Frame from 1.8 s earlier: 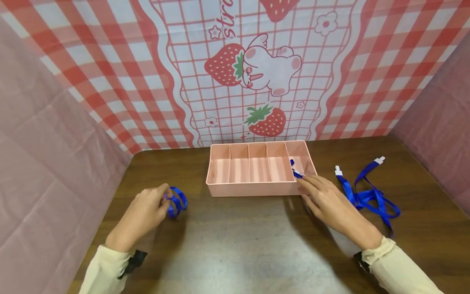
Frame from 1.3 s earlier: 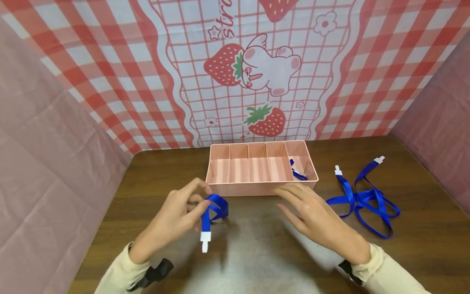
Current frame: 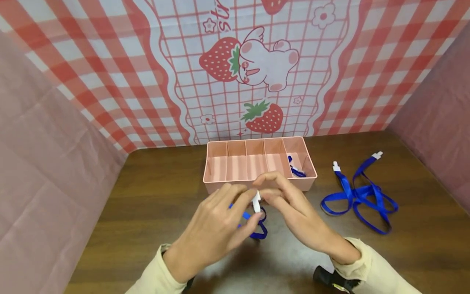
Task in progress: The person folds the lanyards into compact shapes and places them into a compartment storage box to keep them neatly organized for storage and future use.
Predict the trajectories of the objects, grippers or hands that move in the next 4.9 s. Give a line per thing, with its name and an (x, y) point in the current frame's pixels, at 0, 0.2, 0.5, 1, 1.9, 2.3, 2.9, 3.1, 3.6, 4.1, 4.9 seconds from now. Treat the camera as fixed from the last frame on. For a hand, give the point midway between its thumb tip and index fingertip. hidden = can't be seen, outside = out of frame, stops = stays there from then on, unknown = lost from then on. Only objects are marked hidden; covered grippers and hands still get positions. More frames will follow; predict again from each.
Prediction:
blue lanyard with white clip: (256, 222) (254, 223) (248, 216) (255, 233) (254, 221) (258, 211) (269, 205) (264, 203) (266, 200) (272, 208) (260, 211)
left hand: (260, 204) (254, 203) (247, 198) (256, 214) (241, 207) (227, 195) (209, 195) (201, 194) (188, 196) (187, 200) (175, 199)
right hand: (263, 189) (255, 199) (265, 200) (261, 213) (264, 209) (276, 202) (295, 204) (304, 204) (320, 199) (331, 210) (335, 220)

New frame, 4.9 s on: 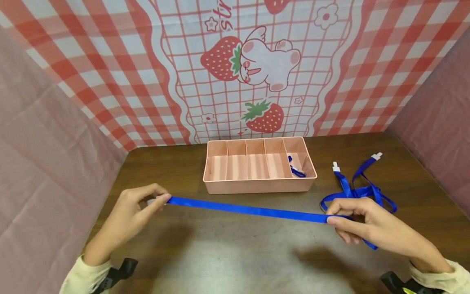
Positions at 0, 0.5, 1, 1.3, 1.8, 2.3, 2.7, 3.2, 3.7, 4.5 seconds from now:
blue lanyard with white clip: (261, 212) (257, 213) (260, 208) (257, 216) (254, 215) (251, 216) (255, 209) (255, 223) (257, 238) (261, 237)
left hand: (175, 198) (170, 198) (169, 206) (162, 215) (154, 223) (153, 216) (165, 204) (171, 203) (201, 222) (259, 229)
right hand: (335, 221) (351, 226) (364, 213) (361, 208) (356, 204) (349, 198) (352, 192) (344, 201) (321, 210) (275, 208)

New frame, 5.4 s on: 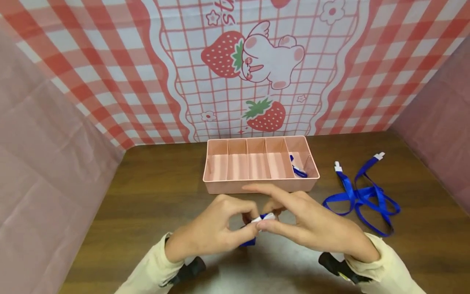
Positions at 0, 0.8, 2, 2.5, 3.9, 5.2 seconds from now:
blue lanyard with white clip: (257, 227) (252, 216) (264, 211) (265, 206) (265, 211) (271, 251)
left hand: (263, 226) (265, 222) (259, 215) (250, 211) (221, 218) (221, 287)
right hand: (258, 204) (264, 202) (278, 211) (289, 207) (314, 210) (316, 226)

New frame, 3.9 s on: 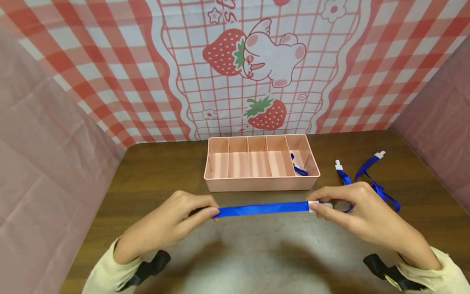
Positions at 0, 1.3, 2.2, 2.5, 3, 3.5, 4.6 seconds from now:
blue lanyard with white clip: (266, 208) (272, 247) (274, 225) (275, 216) (271, 211) (267, 211) (274, 206)
left hand: (222, 215) (223, 282) (266, 227) (276, 214) (274, 205) (269, 205) (257, 209)
right hand: (315, 207) (316, 223) (297, 218) (291, 213) (278, 206) (272, 211) (297, 205)

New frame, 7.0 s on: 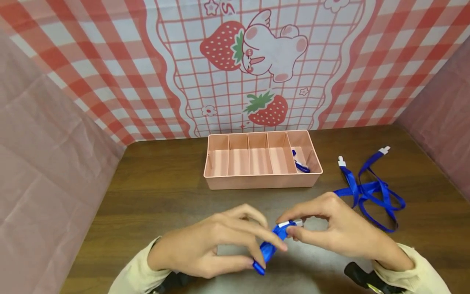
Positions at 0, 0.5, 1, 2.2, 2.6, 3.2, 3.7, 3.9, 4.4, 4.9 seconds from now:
blue lanyard with white clip: (273, 241) (271, 225) (265, 220) (272, 215) (275, 216) (289, 197) (290, 170) (286, 162) (275, 161) (275, 163)
left hand: (263, 260) (273, 230) (271, 219) (273, 218) (274, 220) (249, 189) (242, 185) (241, 186) (240, 188) (240, 190)
right hand: (288, 225) (275, 220) (276, 215) (284, 212) (285, 218) (304, 203) (300, 175) (295, 167) (280, 163) (281, 171)

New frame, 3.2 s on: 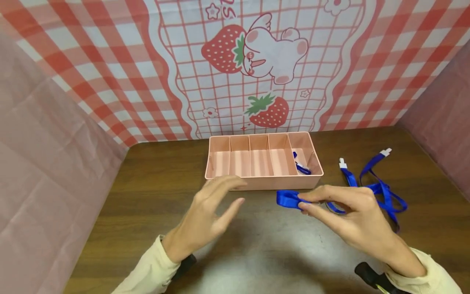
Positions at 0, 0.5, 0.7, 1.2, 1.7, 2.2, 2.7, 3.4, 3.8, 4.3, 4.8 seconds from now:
blue lanyard with white clip: (289, 199) (291, 172) (287, 164) (276, 163) stops
blue lanyard with white clip: (351, 180) (351, 180) (351, 180) (351, 180) (351, 180) (351, 180) (351, 180) (357, 194) (367, 189) (361, 189) (310, 201)
left hand: (249, 190) (243, 186) (242, 187) (241, 190) (241, 191) (241, 191) (242, 191) (241, 191) (242, 186) (262, 186) (290, 195)
right hand: (304, 205) (300, 177) (296, 168) (281, 165) (282, 172) (305, 167) (353, 160) (350, 177) (348, 159) (330, 166) (299, 189)

